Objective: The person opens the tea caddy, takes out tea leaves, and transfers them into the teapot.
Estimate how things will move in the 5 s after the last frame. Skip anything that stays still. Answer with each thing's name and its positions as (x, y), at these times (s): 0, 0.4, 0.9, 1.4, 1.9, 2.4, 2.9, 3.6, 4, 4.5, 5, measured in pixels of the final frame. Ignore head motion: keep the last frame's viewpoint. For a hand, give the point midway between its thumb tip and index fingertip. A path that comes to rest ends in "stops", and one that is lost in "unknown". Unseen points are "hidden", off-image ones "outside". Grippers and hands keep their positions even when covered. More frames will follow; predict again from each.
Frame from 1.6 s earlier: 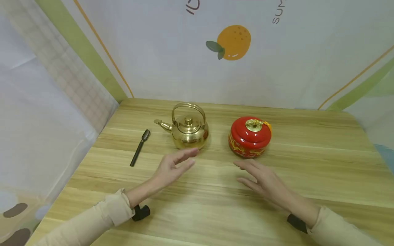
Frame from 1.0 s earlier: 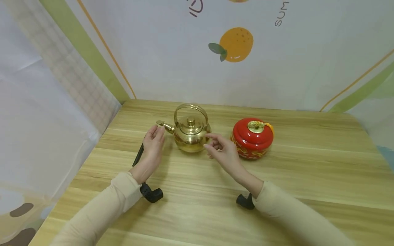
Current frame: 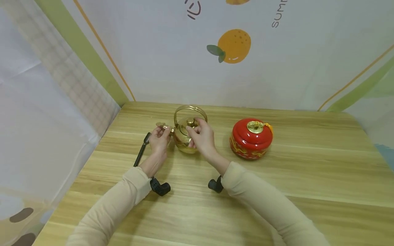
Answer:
gold teapot lid: (190, 126) (189, 125) (189, 125) (189, 124) (186, 128) (196, 154) (202, 167) (203, 171) (203, 172) (207, 172) (207, 172)
left hand: (164, 126) (165, 126) (165, 126) (165, 126) (164, 126) (164, 126) (164, 126) (164, 126) (164, 126) (155, 133) (191, 139)
right hand: (187, 122) (187, 120) (187, 120) (187, 120) (184, 124) (194, 152) (200, 165) (201, 170) (202, 167) (223, 161) (257, 139)

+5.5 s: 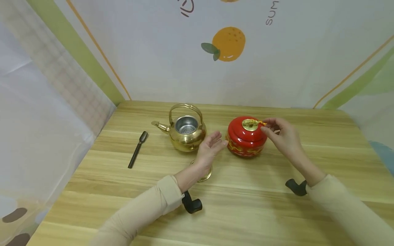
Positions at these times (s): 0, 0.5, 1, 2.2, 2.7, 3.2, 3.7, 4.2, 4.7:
red tea caddy lid with tassel: (247, 129) (248, 129) (248, 129) (248, 129) (248, 129) (250, 125) (265, 127) (290, 133) (291, 146)
left hand: (220, 137) (228, 134) (230, 132) stops
right hand: (260, 126) (254, 122) (252, 123) (250, 124) (250, 123) (254, 121) (269, 122) (295, 129) (295, 142)

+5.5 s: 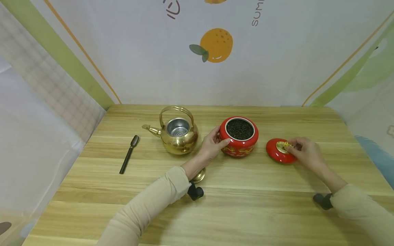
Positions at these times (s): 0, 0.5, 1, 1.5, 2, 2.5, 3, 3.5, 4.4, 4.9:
right hand: (285, 147) (285, 147) (285, 148) (285, 148) (285, 149) (285, 149) (287, 145) (268, 136) (248, 131) (248, 131)

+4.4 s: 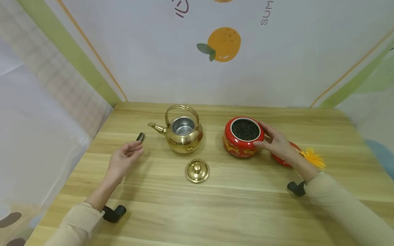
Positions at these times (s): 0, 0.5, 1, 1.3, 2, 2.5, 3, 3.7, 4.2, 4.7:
dark tea scoop: (137, 145) (137, 145) (135, 149) (135, 148) (149, 116) (210, 124) (224, 130) (230, 129) (233, 129) (234, 130)
left hand: (139, 146) (127, 155) (127, 160) (125, 159) (139, 133) (195, 130) (214, 127) (222, 124) (228, 126) (230, 132)

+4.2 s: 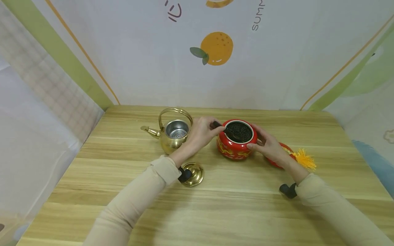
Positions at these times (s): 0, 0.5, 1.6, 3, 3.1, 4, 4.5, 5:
dark tea scoop: (227, 131) (228, 132) (227, 134) (217, 129) (215, 129) (170, 132) (159, 133) (158, 131)
scoopful of tea leaves: hidden hidden hidden (235, 127) (233, 127) (191, 125) (177, 127) (174, 126)
left hand: (221, 128) (224, 134) (222, 134) (206, 128) (203, 128) (154, 133) (143, 135) (143, 132)

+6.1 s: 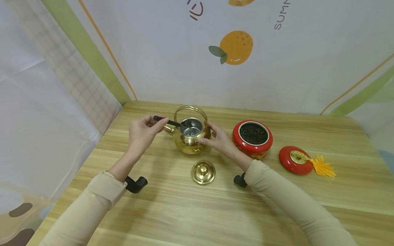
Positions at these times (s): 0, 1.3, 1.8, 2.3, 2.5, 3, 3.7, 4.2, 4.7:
dark tea scoop: (174, 123) (175, 122) (176, 121) (173, 123) (170, 124) (168, 126) (210, 131) (231, 130) (238, 128)
left hand: (163, 120) (167, 115) (168, 115) (163, 117) (158, 118) (152, 123) (194, 125) (217, 124) (226, 122)
right hand: (198, 130) (198, 130) (199, 130) (199, 130) (200, 130) (216, 134) (267, 138) (263, 138) (262, 138)

